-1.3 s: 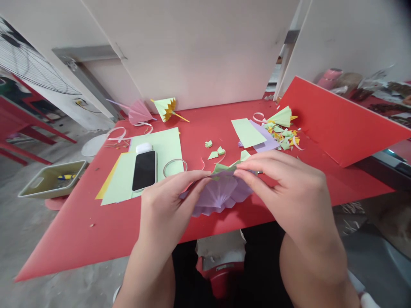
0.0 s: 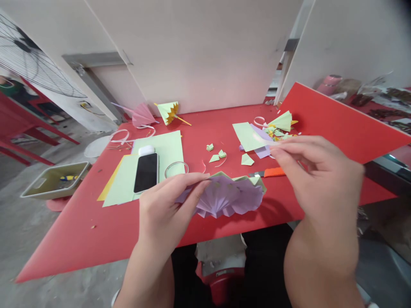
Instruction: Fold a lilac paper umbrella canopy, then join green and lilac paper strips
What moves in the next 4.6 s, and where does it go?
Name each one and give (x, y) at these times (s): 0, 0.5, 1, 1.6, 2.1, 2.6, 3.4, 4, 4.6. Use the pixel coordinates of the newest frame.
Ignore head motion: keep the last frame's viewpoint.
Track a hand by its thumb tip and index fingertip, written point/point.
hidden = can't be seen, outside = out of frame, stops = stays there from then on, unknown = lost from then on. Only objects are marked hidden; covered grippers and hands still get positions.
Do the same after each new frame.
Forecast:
lilac and green pleated paper canopy: (226, 194) (221, 193) (220, 193) (218, 194) (219, 199) (221, 201) (222, 201) (221, 193) (221, 199)
left hand: (202, 183)/(206, 181) (204, 179)/(206, 178) (202, 178)/(206, 177) (206, 181)/(211, 177) (208, 183)/(212, 174) (208, 185)/(216, 168) (214, 186)/(220, 176) (212, 180)/(216, 174) (213, 182)/(217, 176)
right hand: (276, 151)/(273, 151) (239, 167)/(240, 165) (236, 172)/(238, 171) (229, 176)/(230, 177) (230, 176)/(231, 179) (227, 174)/(228, 175) (229, 171)/(226, 165) (230, 173)/(229, 176) (228, 175)/(229, 180)

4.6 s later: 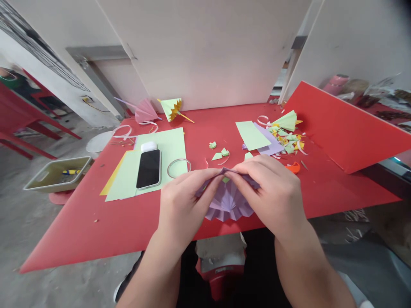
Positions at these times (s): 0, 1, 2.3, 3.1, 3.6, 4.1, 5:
lilac and green pleated paper canopy: (227, 197) (228, 197) (233, 212) (221, 199) (223, 197) (227, 200) (225, 204)
left hand: (218, 179)/(222, 174) (210, 180)/(216, 150) (207, 185)/(221, 189) (205, 178)/(217, 158) (209, 177)/(219, 155) (214, 176)/(222, 154) (208, 176)/(207, 165)
right hand: (234, 172)/(235, 178) (237, 169)/(237, 171) (229, 195)/(224, 201) (235, 189)/(230, 166) (241, 172)/(229, 164) (237, 173)/(228, 164) (256, 188)/(245, 177)

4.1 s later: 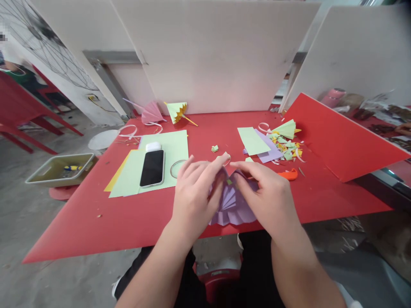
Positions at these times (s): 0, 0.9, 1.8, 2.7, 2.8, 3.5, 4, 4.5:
lilac and green pleated paper canopy: (230, 199) (228, 202) (232, 204) (228, 194) (228, 197) (224, 191) (224, 194) (221, 197)
left hand: (219, 176)/(227, 157) (213, 176)/(213, 166) (212, 179)/(218, 160) (216, 184)/(218, 176) (216, 181)/(218, 176) (211, 179)/(218, 165) (214, 179)/(219, 179) (202, 172)/(204, 153)
right hand: (240, 175)/(231, 167) (257, 188)/(247, 178) (237, 180)/(231, 181) (230, 184)/(226, 185) (231, 184)/(224, 185) (227, 176)/(222, 171) (225, 178)/(222, 179) (230, 175)/(229, 175)

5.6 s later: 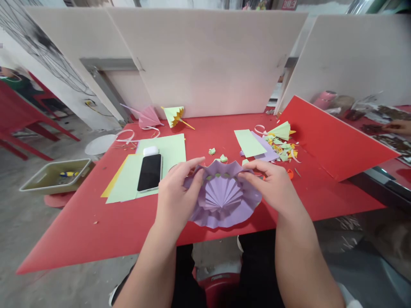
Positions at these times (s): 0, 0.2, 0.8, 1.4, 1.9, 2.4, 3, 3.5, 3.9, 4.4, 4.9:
lilac and green pleated paper canopy: (223, 195) (226, 197) (226, 197) (225, 194) (223, 189) (238, 206) (249, 211) (250, 201) (250, 199) (249, 200) (246, 199)
left hand: (202, 172)/(204, 160) (216, 179)/(216, 158) (212, 183)/(216, 172) (208, 179)/(209, 171) (204, 177)/(207, 168) (218, 193)/(221, 192) (226, 203)/(241, 199) (225, 205)/(242, 198) (229, 203)/(245, 198) (228, 204)/(245, 198) (225, 203)/(243, 195)
right hand: (240, 173)/(239, 171) (238, 178)/(236, 179) (243, 178)/(237, 177) (250, 181)/(246, 166) (238, 187)/(236, 189) (248, 197)/(237, 207) (255, 196)/(250, 198) (255, 197)/(250, 207) (255, 195)/(249, 200) (257, 196)/(249, 198) (257, 191)/(252, 197)

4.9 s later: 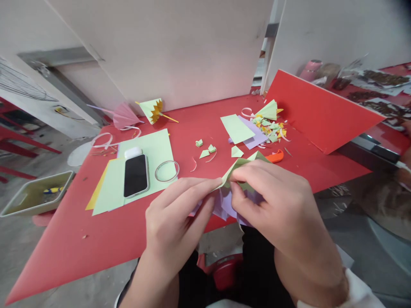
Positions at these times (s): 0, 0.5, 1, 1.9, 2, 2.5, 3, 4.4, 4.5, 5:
lilac and green pleated paper canopy: (228, 192) (219, 194) (218, 204) (209, 198) (208, 197) (207, 197) (207, 194) (213, 203) stops
left hand: (206, 199)/(223, 188) (200, 192)/(211, 179) (193, 190)/(204, 181) (190, 184)/(197, 175) (189, 183)/(197, 175) (189, 185)/(197, 175) (188, 185)/(197, 176) (205, 194)/(204, 168) (204, 193)/(205, 175) (201, 192)/(209, 183)
right hand: (239, 181)/(234, 188) (240, 176)/(234, 182) (244, 172)/(241, 174) (228, 176)/(219, 166) (218, 179)/(214, 163) (215, 178)/(215, 173) (218, 175)/(218, 174) (216, 175)/(222, 186) (214, 177)/(220, 187) (212, 177)/(220, 187)

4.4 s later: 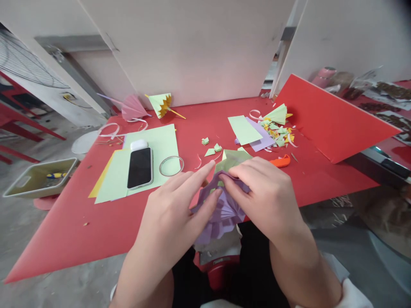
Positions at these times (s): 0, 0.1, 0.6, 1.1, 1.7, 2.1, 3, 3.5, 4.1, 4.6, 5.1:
lilac and green pleated paper canopy: (222, 201) (221, 201) (222, 201) (220, 186) (219, 195) (218, 196) (220, 198) (217, 199) (219, 204) (218, 202) (218, 201)
left hand: (213, 191)/(215, 165) (213, 190)/(215, 172) (210, 189)/(218, 181) (207, 184)/(215, 175) (207, 184)/(213, 175) (207, 184)/(213, 178) (205, 183)/(208, 182) (205, 187)/(206, 186) (206, 188)/(207, 185) (208, 187)/(212, 183) (208, 186)/(211, 183)
right hand: (227, 174)/(231, 185) (225, 175)/(229, 186) (223, 175)/(229, 185) (228, 178)/(229, 186) (223, 181)/(227, 189) (222, 182)/(226, 188) (228, 179)/(234, 186) (226, 186)/(230, 191) (225, 182)/(232, 191) stops

